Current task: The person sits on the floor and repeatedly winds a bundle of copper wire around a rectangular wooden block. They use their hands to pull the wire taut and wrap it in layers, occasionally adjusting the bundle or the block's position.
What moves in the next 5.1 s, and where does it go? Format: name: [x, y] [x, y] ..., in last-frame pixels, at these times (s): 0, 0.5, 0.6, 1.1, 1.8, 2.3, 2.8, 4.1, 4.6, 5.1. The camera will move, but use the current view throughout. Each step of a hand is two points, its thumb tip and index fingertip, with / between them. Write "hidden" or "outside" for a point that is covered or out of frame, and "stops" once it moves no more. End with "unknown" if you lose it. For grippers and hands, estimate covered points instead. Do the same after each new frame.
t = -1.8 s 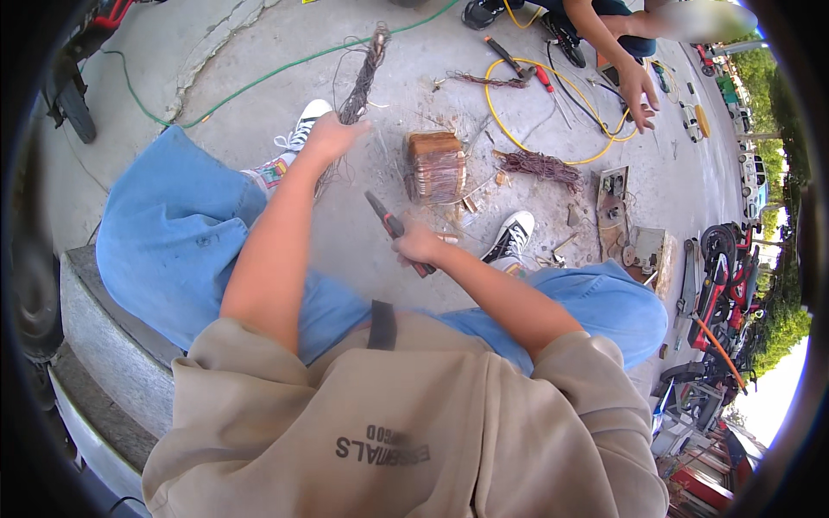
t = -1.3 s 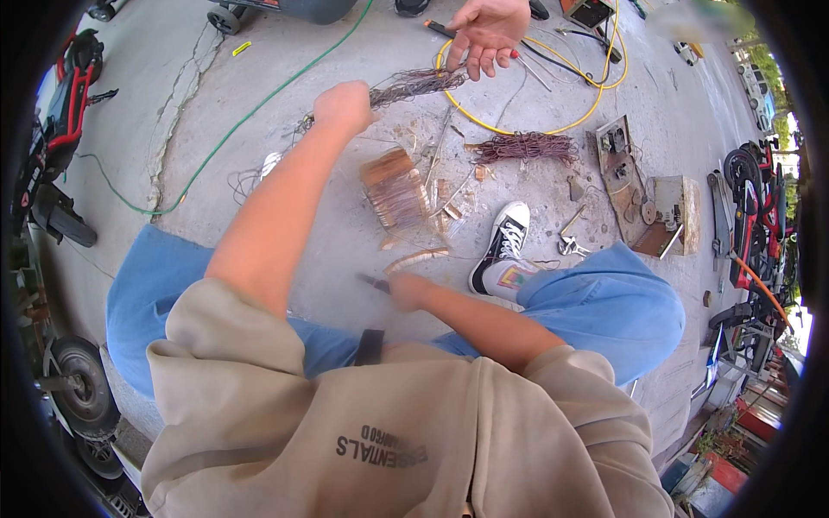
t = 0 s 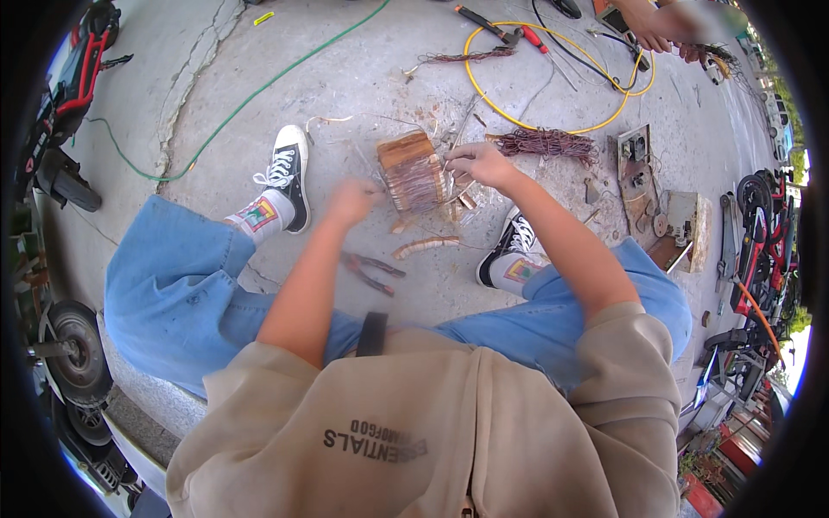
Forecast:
thin folded copper wire strand: [447, 161] [441, 176] [443, 178] [433, 179] [447, 163] [366, 129] [450, 154] [419, 134] [444, 110] [367, 115]
left hand: [377, 196]/[374, 196] [376, 189]/[378, 187] [382, 190]/[382, 186] [378, 190]/[379, 187] [375, 180]/[378, 179] [357, 118]/[371, 146] [365, 174]/[370, 178] [413, 161]/[407, 156] [388, 149]/[384, 171] [352, 137]/[360, 137]
right hand: [454, 160]/[446, 158] [435, 163]/[426, 156] [431, 163]/[423, 159] [424, 174]/[412, 167] [448, 150]/[447, 155] [369, 139]/[373, 145] [456, 142]/[452, 142] [426, 139]/[432, 135] [464, 109]/[475, 120] [386, 101]/[379, 118]

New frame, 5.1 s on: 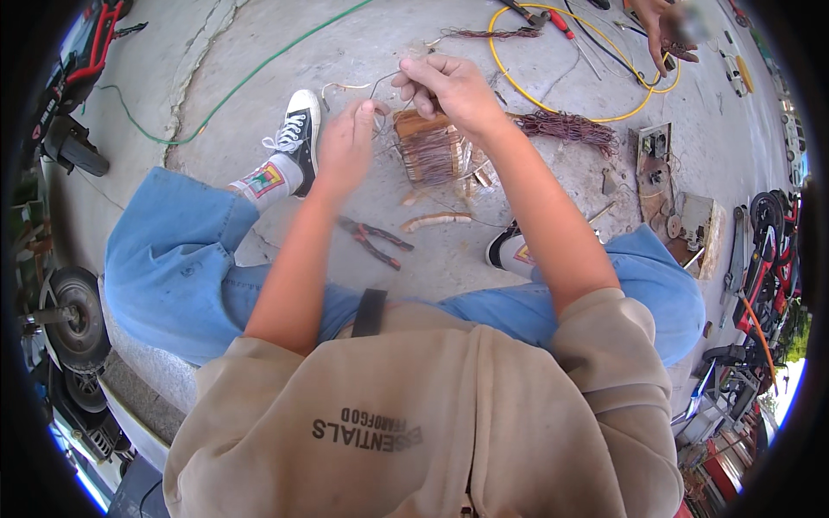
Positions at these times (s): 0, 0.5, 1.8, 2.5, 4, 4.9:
thin folded copper wire strand: [383, 79] [456, 136] [470, 10] [409, 88] [485, 43] [255, 62]
left hand: [367, 101]/[375, 103] [391, 149]/[386, 157] [394, 56]/[417, 80] [360, 114]/[357, 126] [473, 90]/[477, 87] [212, 1]/[195, 33]
right hand: [405, 64]/[396, 82] [457, 136]/[452, 136] outside [428, 75]/[424, 79] outside [349, 128]/[348, 126]

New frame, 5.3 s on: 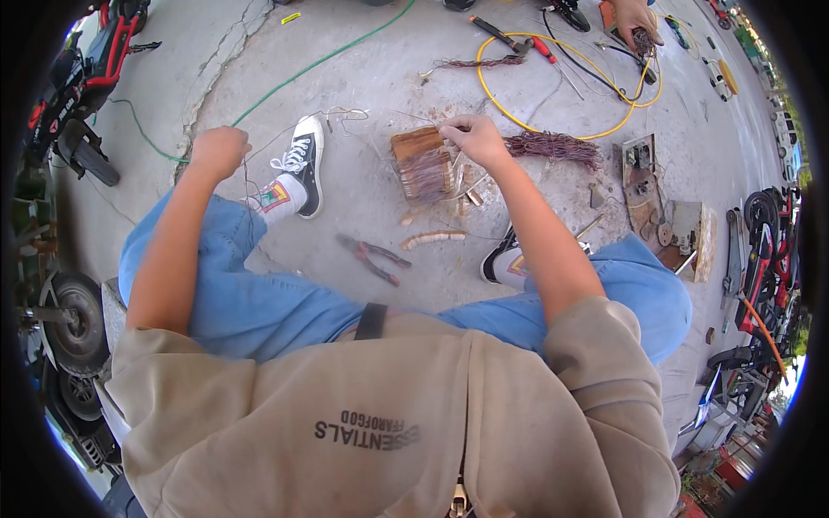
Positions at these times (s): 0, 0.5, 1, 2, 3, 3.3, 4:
thin folded copper wire strand: [278, 133] [275, 77] [292, 59] [486, 23] [495, 54] [488, 94] [486, 77]
left hand: [249, 146]/[235, 149] [236, 37]/[239, 52] [215, 36]/[239, 33] [478, 50]/outside [530, 98]/[488, 97] [481, 115]/[448, 109] [475, 88]/[444, 75]
right hand: [443, 129]/[443, 129] [368, 133]/[378, 127] [327, 122]/[337, 14] [473, 34]/[480, 51] [514, 67]/[502, 11] [510, 108]/[522, 99] [511, 92]/[512, 95]

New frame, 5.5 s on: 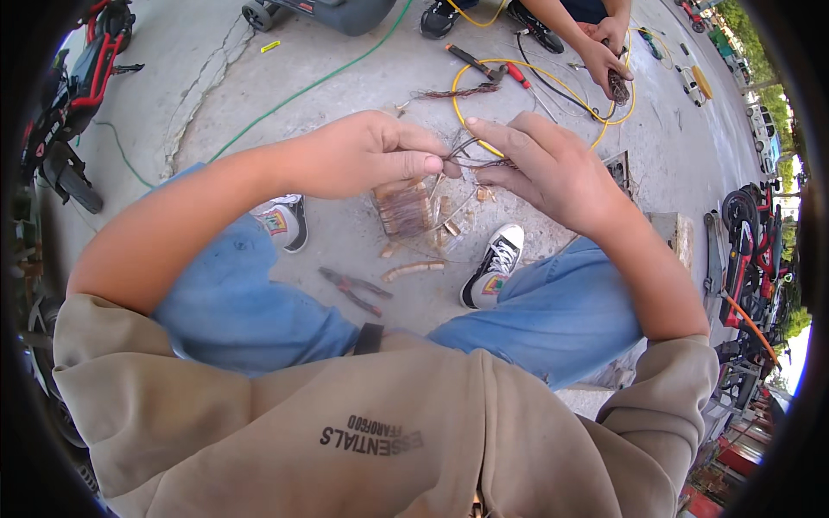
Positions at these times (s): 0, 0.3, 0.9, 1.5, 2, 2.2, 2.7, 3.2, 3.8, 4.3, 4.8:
thin folded copper wire strand: [466, 153] [454, 155] [458, 156] [433, 174] [433, 174] [424, 179] [403, 148] [402, 137] [420, 151] [392, 157] [361, 219]
left hand: [436, 173]/[443, 170] [422, 171]/[429, 140] [434, 193]/[444, 166] [416, 159]/[415, 194] [411, 172]/[385, 184] [397, 168]/[373, 160] [361, 143]/[362, 143] [381, 114]/[378, 96] [428, 166]/[423, 171] [360, 175]/[365, 176] [344, 228]/[341, 232]
right hand: [491, 161]/[478, 138] [490, 144]/[501, 197] [496, 157]/[518, 192] [475, 180]/[489, 164] [462, 180]/[465, 166] [445, 181]/[452, 217] [450, 177]/[446, 150] [401, 129]/[405, 127] [430, 151]/[433, 140] [419, 157]/[423, 175] [446, 177]/[447, 180]

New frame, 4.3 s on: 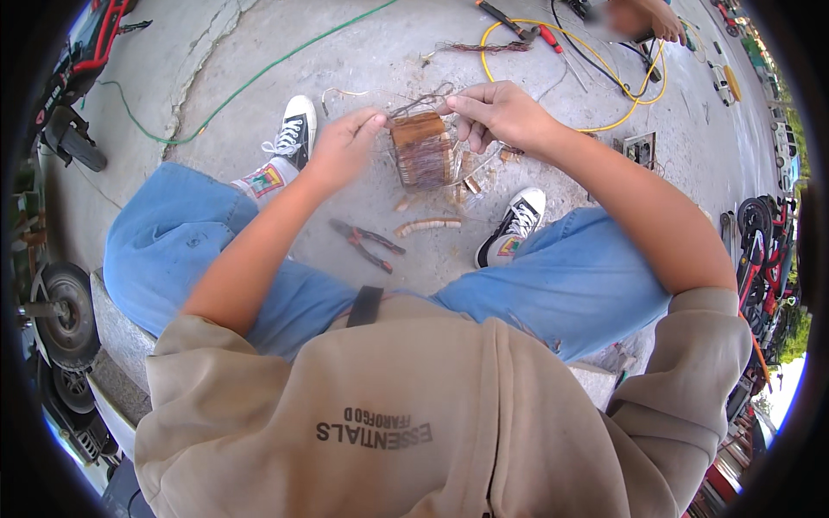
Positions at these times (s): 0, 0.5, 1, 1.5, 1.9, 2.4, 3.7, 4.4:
thin folded copper wire strand: [418, 102] [377, 169] [389, 159] [453, 159] [521, 96] [542, 67] [402, 34] [334, 120]
left hand: [382, 120]/[386, 122] [359, 178]/[355, 183] [392, 157]/[392, 164] [402, 159]/[411, 158] [384, 101]/[382, 99] [476, 120]/[475, 124] [306, 28]/[337, 40] [240, 39]/[280, 85]
right hand: [449, 103]/[452, 124] [472, 132]/[472, 135] [439, 150]/[431, 148] [438, 146]/[432, 142] [542, 80]/[545, 87] [595, 37]/[594, 38] [461, 53]/[455, 52] [380, 105]/[400, 84]

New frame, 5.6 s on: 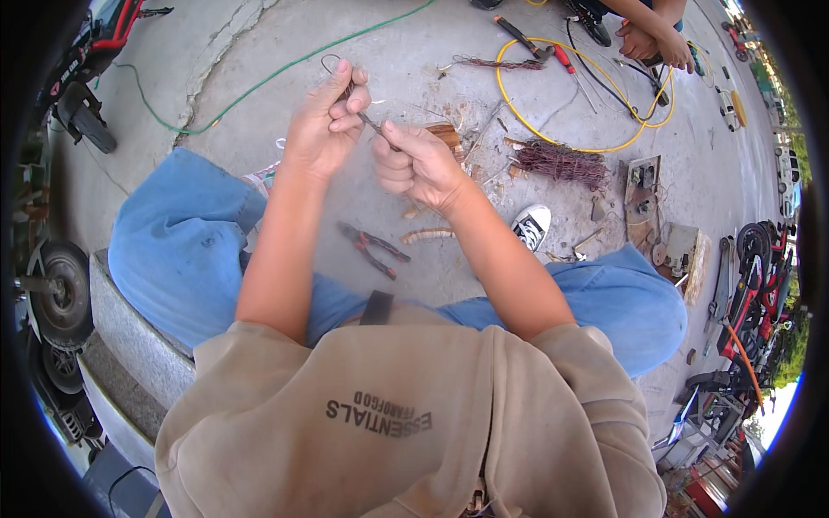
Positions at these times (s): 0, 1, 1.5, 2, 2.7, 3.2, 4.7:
thin folded copper wire strand: [367, 119] [337, 112] [388, 167] [402, 170] [467, 160] [583, 61] [390, 81]
left hand: [333, 63]/[356, 76] [336, 96]/[355, 92] [375, 177]/[372, 178] [402, 174]/[402, 170] [402, 169]/[399, 169] [493, 132]/[495, 121] [407, 97]/[397, 104]
right hand: [390, 121]/[388, 150] [391, 125]/[394, 126] [462, 150]/[456, 150] [450, 159]/[443, 156] [473, 145]/[468, 145] [692, 42]/[721, 27] [374, 99]/[404, 26]

